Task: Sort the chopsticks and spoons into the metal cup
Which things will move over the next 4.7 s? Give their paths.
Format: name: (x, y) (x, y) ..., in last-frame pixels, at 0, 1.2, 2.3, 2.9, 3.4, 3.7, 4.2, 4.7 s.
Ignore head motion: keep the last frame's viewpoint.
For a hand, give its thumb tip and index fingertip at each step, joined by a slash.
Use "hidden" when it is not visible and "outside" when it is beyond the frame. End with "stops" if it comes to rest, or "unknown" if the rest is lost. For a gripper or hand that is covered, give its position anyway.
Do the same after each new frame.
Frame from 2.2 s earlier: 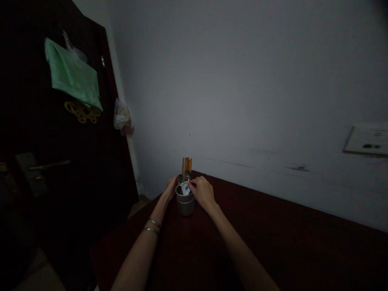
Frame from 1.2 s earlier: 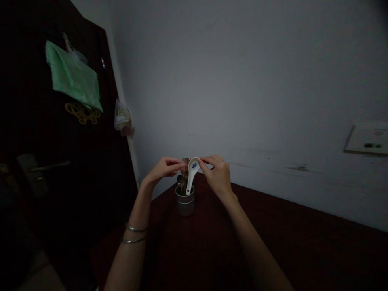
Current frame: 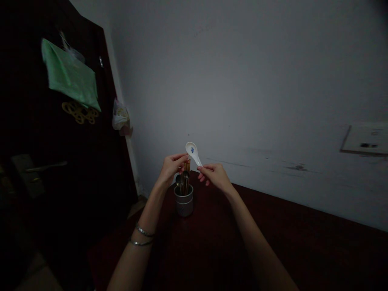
white ceramic spoon: (195, 155) (227, 189) stops
oval metal spoon: (180, 185) (180, 185) (180, 184) (180, 169) (184, 158) (190, 164) (215, 163) (212, 174)
left hand: (188, 156)/(189, 158) (181, 172)/(181, 170) (178, 177)/(180, 179) (173, 155)/(175, 155) (169, 146)/(170, 144) (172, 148)/(173, 147) (180, 156)/(180, 155) (183, 167)/(183, 167)
right hand: (199, 168)/(198, 173) (228, 190)/(228, 193) unknown

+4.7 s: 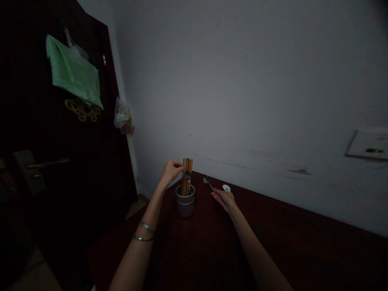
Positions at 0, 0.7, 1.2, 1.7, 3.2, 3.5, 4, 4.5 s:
oval metal spoon: (214, 175) (209, 188) stops
round metal spoon: (187, 184) (187, 184) (188, 183) (187, 184) (188, 178) (192, 171) (239, 161) (247, 207)
left hand: (184, 167)/(185, 168) (186, 172)/(188, 170) (188, 172)/(189, 172) (188, 171)/(189, 172) (187, 160)/(188, 163) (185, 154)/(181, 142) (171, 167)/(169, 162) (179, 172)/(180, 173)

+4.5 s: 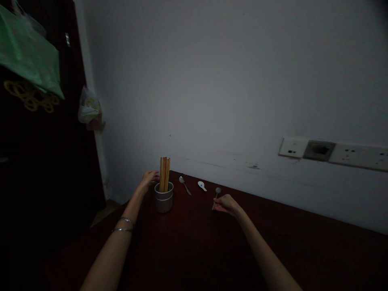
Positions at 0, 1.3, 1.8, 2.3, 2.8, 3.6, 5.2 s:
round metal spoon: (216, 198) (210, 206) stops
wooden chopstick: hidden hidden hidden (160, 173) (156, 170) (175, 160) (149, 195)
wooden chopstick: hidden hidden hidden (162, 173) (158, 170) (180, 163) (184, 207)
left hand: (157, 172)/(159, 173) (163, 171)/(165, 174) (166, 178)/(166, 180) (166, 174)/(165, 177) (161, 167)/(161, 168) (181, 152)/(184, 150) (163, 193)/(159, 193)
right hand: (213, 199)/(215, 203) (209, 208)/(210, 212) (194, 200)/(197, 207) (184, 192)/(182, 192) (190, 188)/(188, 190) (181, 169)/(178, 170) (184, 198)/(185, 200)

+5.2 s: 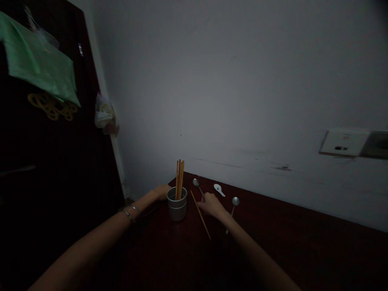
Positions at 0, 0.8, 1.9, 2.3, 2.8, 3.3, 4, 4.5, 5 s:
wooden chopstick: hidden hidden (190, 197) (164, 250) (164, 257) (156, 252) (164, 244) stops
wooden chopstick: hidden hidden (192, 199) (220, 170) (234, 183) (231, 186) (226, 186) stops
left hand: (176, 198)/(173, 197) (176, 181)/(177, 178) (195, 193)/(191, 193) (172, 250)/(166, 246) (157, 277)/(159, 265) (155, 253)/(156, 257) (160, 248)/(164, 247) (172, 179)/(170, 179) (179, 182)/(175, 187)
right hand: (199, 204)/(201, 207) (179, 180)/(181, 183) (189, 174)/(191, 182) (213, 170)/(213, 175) (225, 181)/(223, 180) (224, 185)/(221, 187) (223, 182)/(218, 181) (190, 176)/(188, 171) (177, 180)/(177, 179)

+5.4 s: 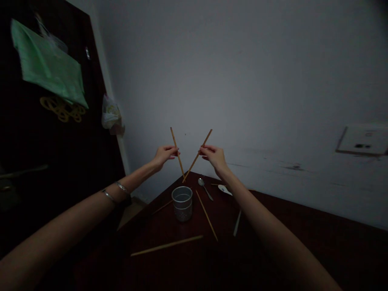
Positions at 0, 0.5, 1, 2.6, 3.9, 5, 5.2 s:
wooden chopstick: (178, 154) (177, 173) (182, 183) (166, 213) (145, 229) (145, 238) (146, 235)
wooden chopstick: (198, 155) (227, 212) (227, 241) (223, 253) (224, 259) (230, 260) (230, 260)
left hand: (179, 149)/(179, 151) (180, 175)/(180, 176) (186, 185)/(183, 187) (169, 204)/(169, 202) (143, 213)/(141, 206) (143, 221)/(141, 212) (144, 222)/(142, 212)
right hand: (201, 149)/(200, 149) (222, 206)/(221, 207) (224, 233)/(222, 232) (223, 232)/(221, 209) stops

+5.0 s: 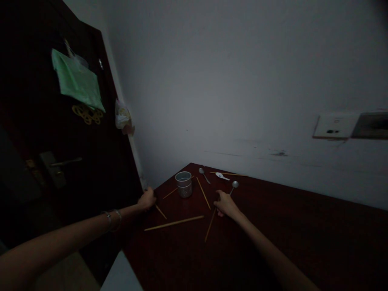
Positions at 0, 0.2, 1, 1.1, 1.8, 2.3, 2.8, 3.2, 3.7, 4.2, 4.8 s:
left hand: (154, 198)/(152, 192) (155, 198)/(153, 192) (151, 179)/(146, 176) (148, 167)/(142, 163) (219, 165)/(219, 155) (259, 206)/(254, 197) (262, 205)/(259, 193) (262, 205)/(259, 196) (261, 205)/(259, 196) (262, 205)/(259, 196) (265, 199)/(267, 193)
right hand: (216, 203)/(215, 191) (216, 203)/(215, 191) (218, 189)/(218, 179) (223, 181)/(223, 171) (313, 197)/(304, 188) outside outside outside outside outside outside

